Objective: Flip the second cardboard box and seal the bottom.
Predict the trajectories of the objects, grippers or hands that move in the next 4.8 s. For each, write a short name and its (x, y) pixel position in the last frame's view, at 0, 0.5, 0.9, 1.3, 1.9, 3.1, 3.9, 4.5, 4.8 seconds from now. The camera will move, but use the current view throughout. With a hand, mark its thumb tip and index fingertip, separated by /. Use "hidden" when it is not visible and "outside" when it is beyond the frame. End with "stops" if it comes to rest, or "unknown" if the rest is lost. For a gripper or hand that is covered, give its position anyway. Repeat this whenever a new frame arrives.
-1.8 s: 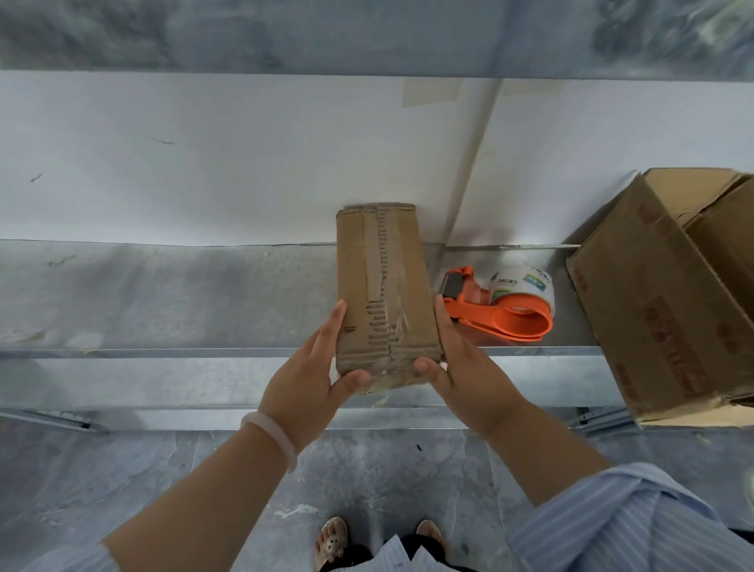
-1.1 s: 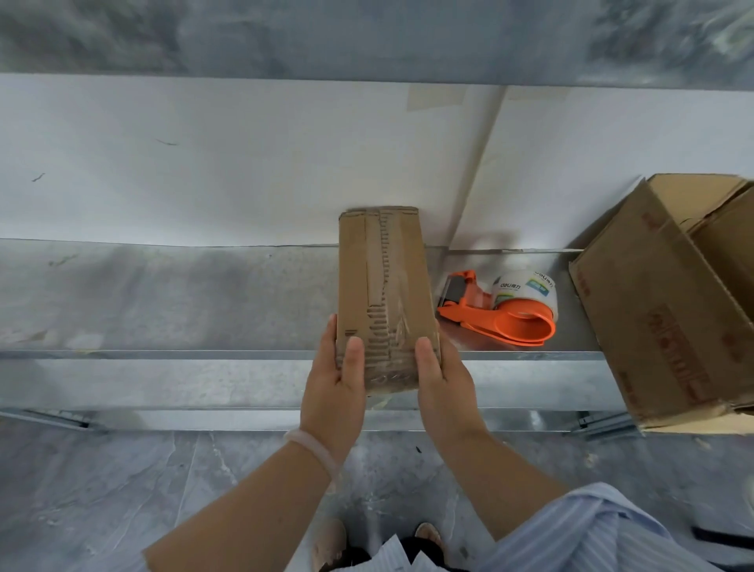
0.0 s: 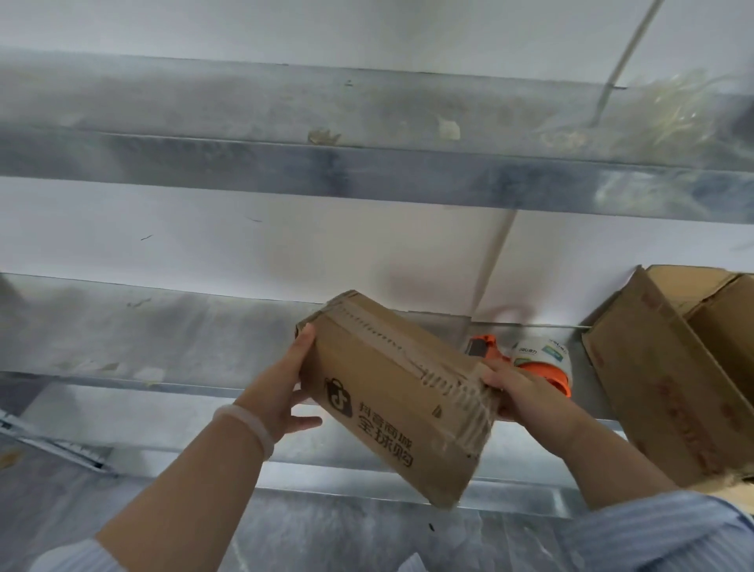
small taped cardboard box: (397, 395) (386, 361) (370, 376) (408, 375) (418, 362) stops
orange tape dispenser with tape roll: (524, 363) (524, 363) (524, 363) (524, 363) (524, 363) (552, 364) (591, 390) (603, 461) (564, 476)
left hand: (319, 327)/(319, 349) (323, 380)/(313, 361) (314, 374)/(296, 364) (378, 424)/(354, 387) (404, 423)/(374, 362) (546, 379)/(552, 390) (548, 391)/(566, 400) (493, 359)/(516, 392) (469, 394)/(480, 411)
right hand: (476, 373)/(459, 363) (449, 343)/(461, 330) (438, 333)/(475, 308) (429, 383)/(444, 351) (439, 381)/(453, 331) (538, 403)/(577, 374) (604, 378)/(565, 376) (640, 479)/(573, 387) (585, 488)/(538, 408)

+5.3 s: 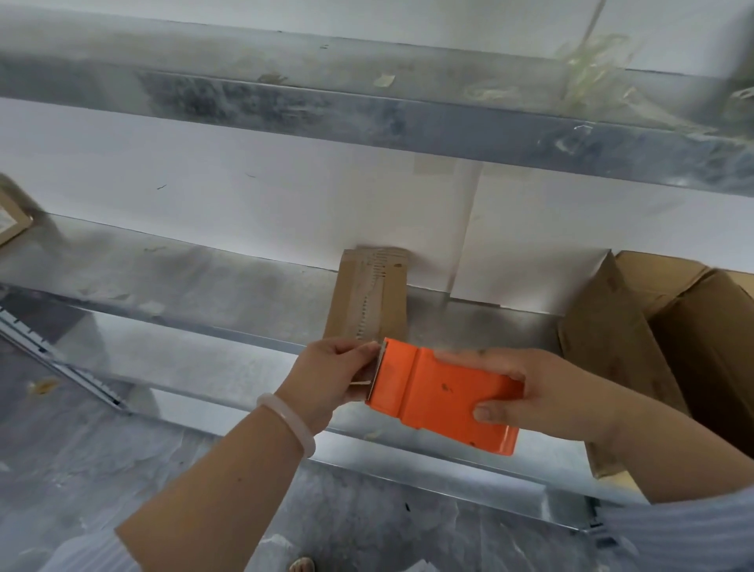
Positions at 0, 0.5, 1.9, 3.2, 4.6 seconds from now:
orange tape dispenser with tape roll: (445, 396) (453, 384) (466, 372) (485, 392) (433, 413)
left hand: (373, 345)/(383, 358) (353, 331)/(367, 343) (318, 349)/(281, 336) (398, 339)/(409, 308) (399, 343)/(411, 310)
right hand: (471, 413)/(438, 352) (484, 404)/(451, 343) (480, 378)/(456, 333) (471, 396)/(439, 350) (412, 382)/(408, 356)

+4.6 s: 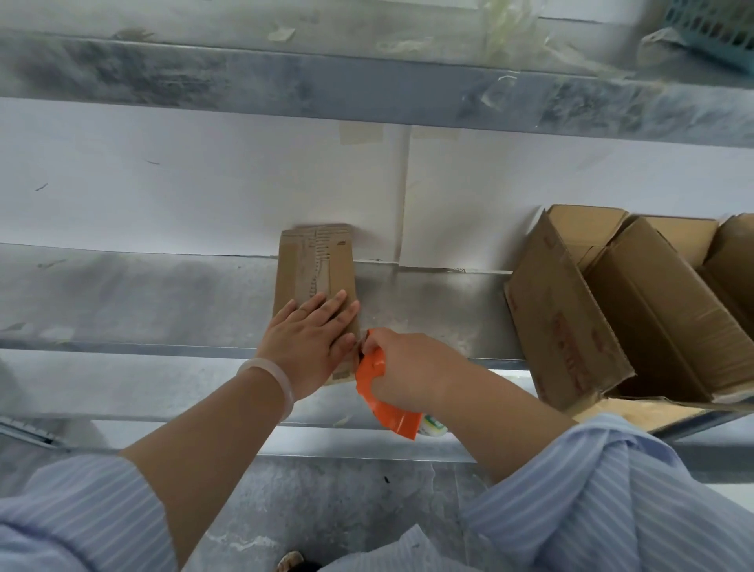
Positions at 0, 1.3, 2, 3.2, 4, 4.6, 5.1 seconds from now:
orange tape dispenser with tape roll: (395, 395) (400, 388) (392, 386) (467, 392) (392, 388) (377, 391) (372, 389)
left hand: (349, 332)/(359, 295) (348, 332)/(359, 293) (350, 333)/(359, 295) (365, 336)/(358, 301) (343, 336)/(347, 313) (346, 336)/(359, 303) (343, 343)/(357, 298)
right hand: (368, 370)/(361, 343) (385, 366)/(374, 347) (364, 371)/(360, 347) (461, 397)/(435, 363) (368, 369)/(363, 348) (351, 371)/(359, 347) (351, 367)/(365, 338)

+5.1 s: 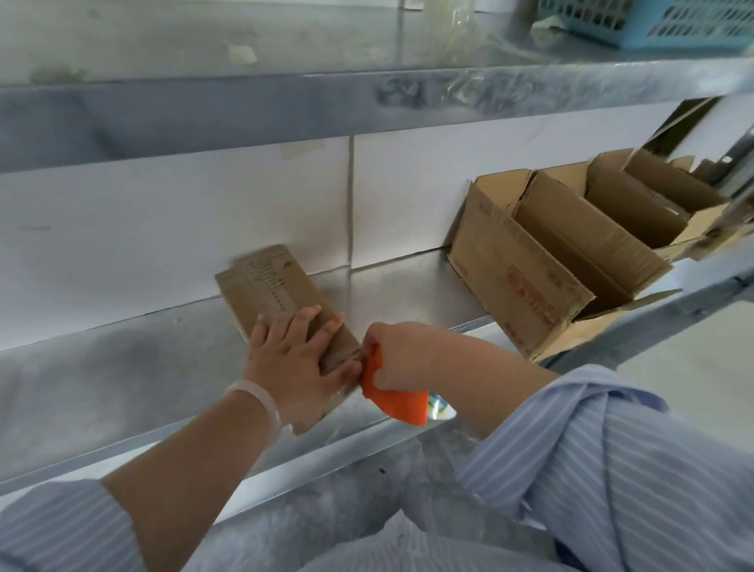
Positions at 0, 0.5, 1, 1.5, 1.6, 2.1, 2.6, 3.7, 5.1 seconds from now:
small taped cardboard box: (289, 328) (287, 327) (285, 313) (289, 315) (290, 312) (298, 314) (300, 321) (298, 320) (286, 322)
orange tape dispenser with tape roll: (398, 389) (397, 387) (435, 391) (425, 279) (418, 275) (402, 297) (408, 294) stops
left hand: (355, 357)/(342, 309) (357, 357)/(344, 308) (353, 357)/(341, 306) (352, 363)/(335, 332) (353, 363)/(337, 328) (355, 364)/(336, 313) (353, 361)/(310, 328) (336, 354)/(314, 332) (282, 396)/(243, 347)
right hand: (370, 377)/(367, 345) (382, 378)/(384, 353) (430, 376)/(424, 347) (436, 311)/(404, 274) (432, 298)/(396, 271) (422, 354)/(390, 320) (379, 334)/(369, 325) (367, 330)/(352, 320) (337, 358)/(336, 315)

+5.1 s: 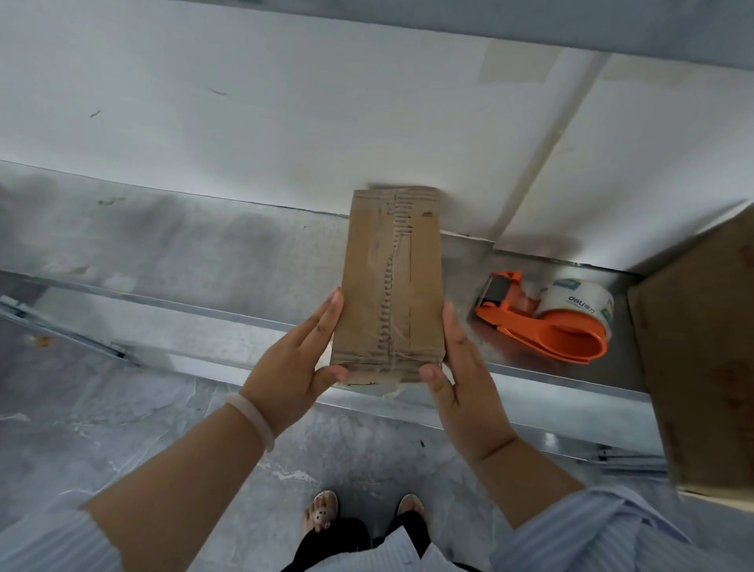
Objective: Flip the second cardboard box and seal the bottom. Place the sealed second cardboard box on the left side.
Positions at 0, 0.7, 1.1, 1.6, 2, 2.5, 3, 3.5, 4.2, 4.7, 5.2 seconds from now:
small taped cardboard box: (391, 285) (391, 284) (393, 284) (391, 285) (398, 295) (381, 331) (365, 298) (359, 298) (122, 311) outside outside
left hand: (351, 361)/(339, 289) (360, 344)/(331, 289) (334, 330)/(349, 305) (351, 320)/(356, 297) (344, 336)/(358, 309) (314, 282)/(285, 243) (325, 281)/(283, 232) (305, 284)/(262, 240) (54, 336)/outside outside outside
right hand: (425, 354)/(448, 302) (425, 353)/(445, 305) (425, 337)/(436, 303) (423, 329)/(428, 299) (437, 331)/(435, 304) (457, 296)/(440, 282) (422, 297)/(451, 252) (428, 291)/(451, 247) (247, 287)/(245, 208) outside outside

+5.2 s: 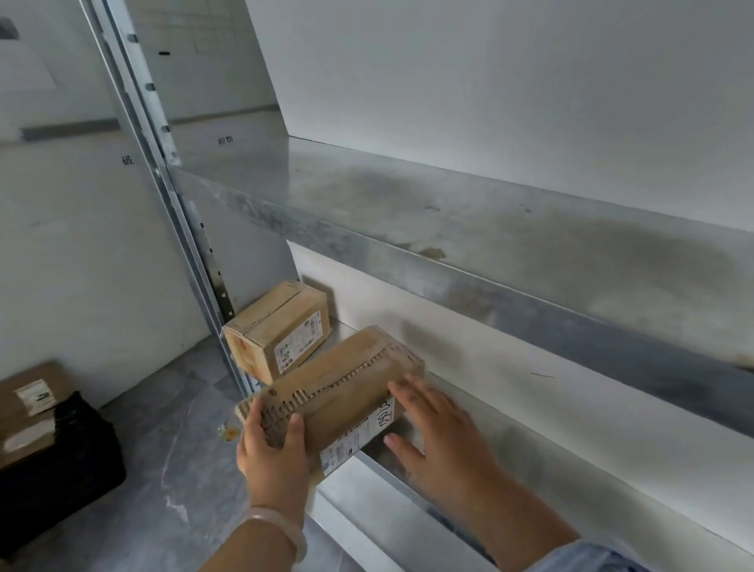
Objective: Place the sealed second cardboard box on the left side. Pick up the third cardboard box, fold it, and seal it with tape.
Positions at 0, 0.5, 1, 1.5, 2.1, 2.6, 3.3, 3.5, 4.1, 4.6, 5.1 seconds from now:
small taped cardboard box: (335, 399) (314, 363) (307, 352) (295, 347) (283, 335) hidden hidden hidden hidden hidden hidden
left hand: (295, 412)/(263, 394) (311, 400)/(284, 363) (314, 396)/(338, 353) (293, 398)/(316, 364) (345, 384)/(367, 357) outside unknown
right hand: (385, 431)/(391, 375) (353, 403)/(360, 360) (347, 400)/(372, 370) (314, 387)/(341, 359) (371, 413)/(403, 387) outside unknown

